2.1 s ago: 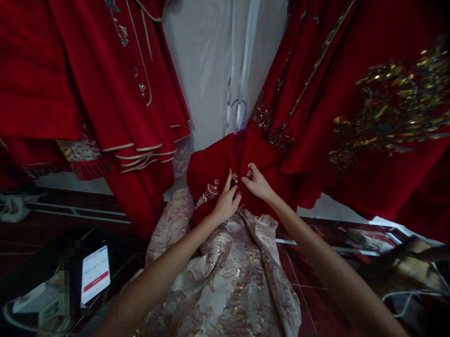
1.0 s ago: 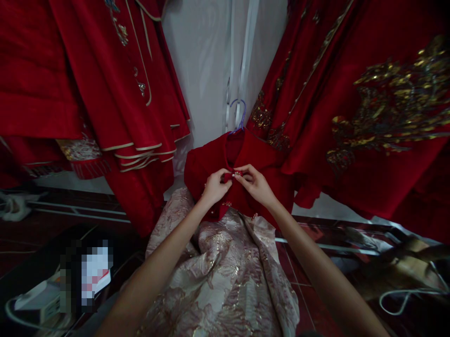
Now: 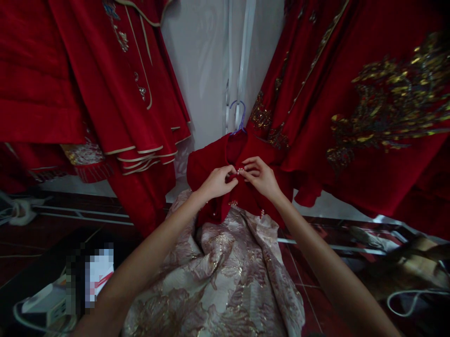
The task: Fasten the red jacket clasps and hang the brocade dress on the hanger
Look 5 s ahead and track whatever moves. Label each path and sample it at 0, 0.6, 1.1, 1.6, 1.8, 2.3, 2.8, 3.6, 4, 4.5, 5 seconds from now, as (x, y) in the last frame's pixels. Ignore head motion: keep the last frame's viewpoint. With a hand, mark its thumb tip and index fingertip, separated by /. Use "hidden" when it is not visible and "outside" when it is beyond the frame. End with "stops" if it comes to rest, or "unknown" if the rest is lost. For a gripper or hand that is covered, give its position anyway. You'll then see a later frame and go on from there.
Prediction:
left hand: (236, 180)/(238, 177) (239, 179)/(240, 180) (241, 188)/(243, 181) (272, 221)/(277, 227) (292, 234)/(284, 236) (274, 245)/(275, 233) (252, 201)/(241, 191) (211, 178)/(208, 174) (214, 189)/(211, 184) stops
right hand: (242, 171)/(244, 164) (244, 175)/(247, 166) (250, 192)/(254, 182) (259, 182)/(260, 173) (260, 175)/(260, 167) (260, 171)/(256, 166) (261, 185)/(254, 182) (239, 192)/(241, 189) (228, 185)/(227, 182) (218, 183)/(217, 181) (218, 183)/(216, 181)

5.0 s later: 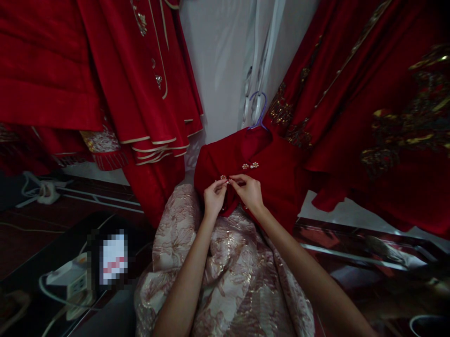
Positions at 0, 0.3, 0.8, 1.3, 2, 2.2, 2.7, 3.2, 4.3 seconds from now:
left hand: (228, 184)/(227, 181) (224, 190)/(223, 182) (240, 215)/(238, 207) (234, 211)/(236, 208) (235, 200)/(233, 199) (234, 202)/(232, 200) (232, 207)/(233, 203) (238, 207)/(235, 204) (237, 211)/(234, 208)
right hand: (232, 180)/(230, 178) (239, 189)/(234, 180) (250, 211)/(250, 203) (246, 214)/(250, 210) (249, 210)/(251, 209) (251, 209)/(254, 208) (245, 209)/(248, 207) (239, 203)/(241, 200) (248, 209)/(246, 206)

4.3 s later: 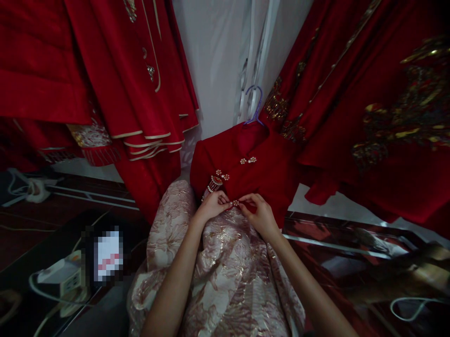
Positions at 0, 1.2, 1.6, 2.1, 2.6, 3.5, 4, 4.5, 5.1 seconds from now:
red jacket with gold clasps: (245, 169) (245, 170) (245, 171) (248, 171) (250, 170) (269, 167) (267, 166) (265, 144) (225, 173)
pink and gold brocade dress: (224, 269) (224, 269) (224, 269) (224, 269) (224, 269) (224, 269) (224, 269) (232, 245) (235, 247)
left hand: (232, 206)/(229, 203) (238, 205)/(234, 207) (221, 178)/(224, 177) (225, 176)/(227, 175) (225, 176)/(226, 177) (255, 160)/(255, 158) unknown
right hand: (243, 204)/(241, 200) (234, 211)/(243, 206) (242, 203)/(249, 208) (259, 195)/(268, 200) (267, 192)/(276, 198) (278, 186)/(284, 193) (248, 149)/(257, 150) (290, 141)/(298, 144) (297, 141)/(297, 148)

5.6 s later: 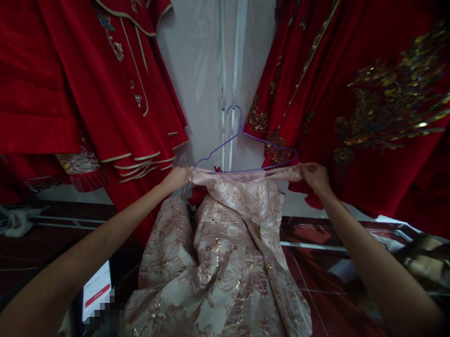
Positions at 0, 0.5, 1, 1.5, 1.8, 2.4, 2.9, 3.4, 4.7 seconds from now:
red jacket with gold clasps: (198, 195) (198, 195) (198, 195) (198, 195) (198, 195) (198, 195) (198, 195) (200, 192) (189, 178)
pink and gold brocade dress: (226, 257) (227, 261) (227, 261) (228, 261) (226, 259) (226, 259) (227, 257) (231, 249) (230, 260)
left hand: (192, 174)/(191, 178) (236, 181)/(235, 183) (237, 190)/(238, 190) (242, 182)/(249, 179) (198, 161)/(198, 163) (187, 171)/(189, 174) (209, 153)/(209, 158) (218, 176)/(217, 169) (200, 140)/(198, 147)
right hand: (296, 163)/(298, 167) (288, 167)/(288, 168) (310, 160)/(311, 161) (280, 147)/(278, 147) (278, 148)/(279, 149) (280, 147)/(280, 147) (277, 148)/(279, 154) (275, 149)/(279, 155) (272, 151)/(282, 159)

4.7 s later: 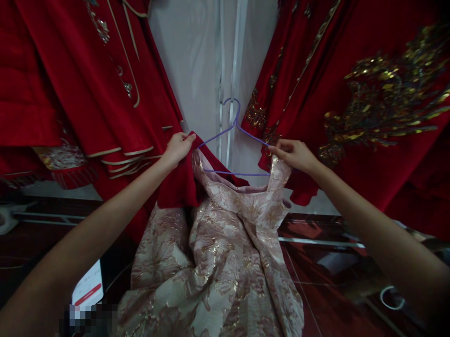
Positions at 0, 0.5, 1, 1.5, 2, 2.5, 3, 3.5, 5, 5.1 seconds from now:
red jacket with gold clasps: (179, 178) (191, 186) (194, 179) (189, 180) (194, 176) (209, 169) (214, 167) (222, 166) (227, 175) (228, 175)
pink and gold brocade dress: (225, 259) (219, 267) (212, 276) stops
left hand: (195, 135)/(193, 143) (222, 134)/(220, 139) (207, 143)/(208, 149) (206, 145)/(209, 149) (206, 144)/(207, 147) (210, 148)/(209, 150) (212, 152)/(212, 152) (213, 153)/(212, 152) (232, 180)/(232, 179) (233, 179)/(233, 178)

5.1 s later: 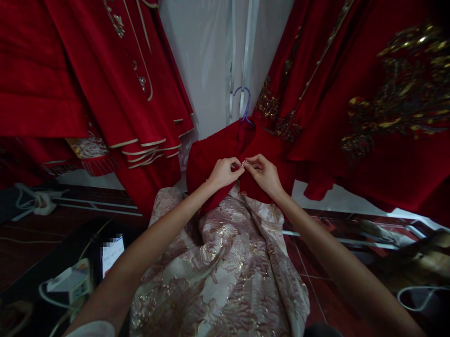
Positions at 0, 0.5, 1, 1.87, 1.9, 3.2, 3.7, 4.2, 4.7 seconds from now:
left hand: (243, 169)/(243, 169) (241, 169)/(242, 170) (243, 186)/(245, 181) (241, 173)/(247, 177) (239, 173)/(248, 177) (235, 176)/(232, 171) (215, 173)/(213, 173) stops
right hand: (246, 165)/(247, 163) (245, 167)/(245, 162) (262, 196)/(261, 177) (288, 159)/(281, 150) (286, 159)/(279, 151) (247, 188)/(252, 181) (230, 174)/(235, 169) (223, 177)/(226, 171) (222, 180)/(225, 173)

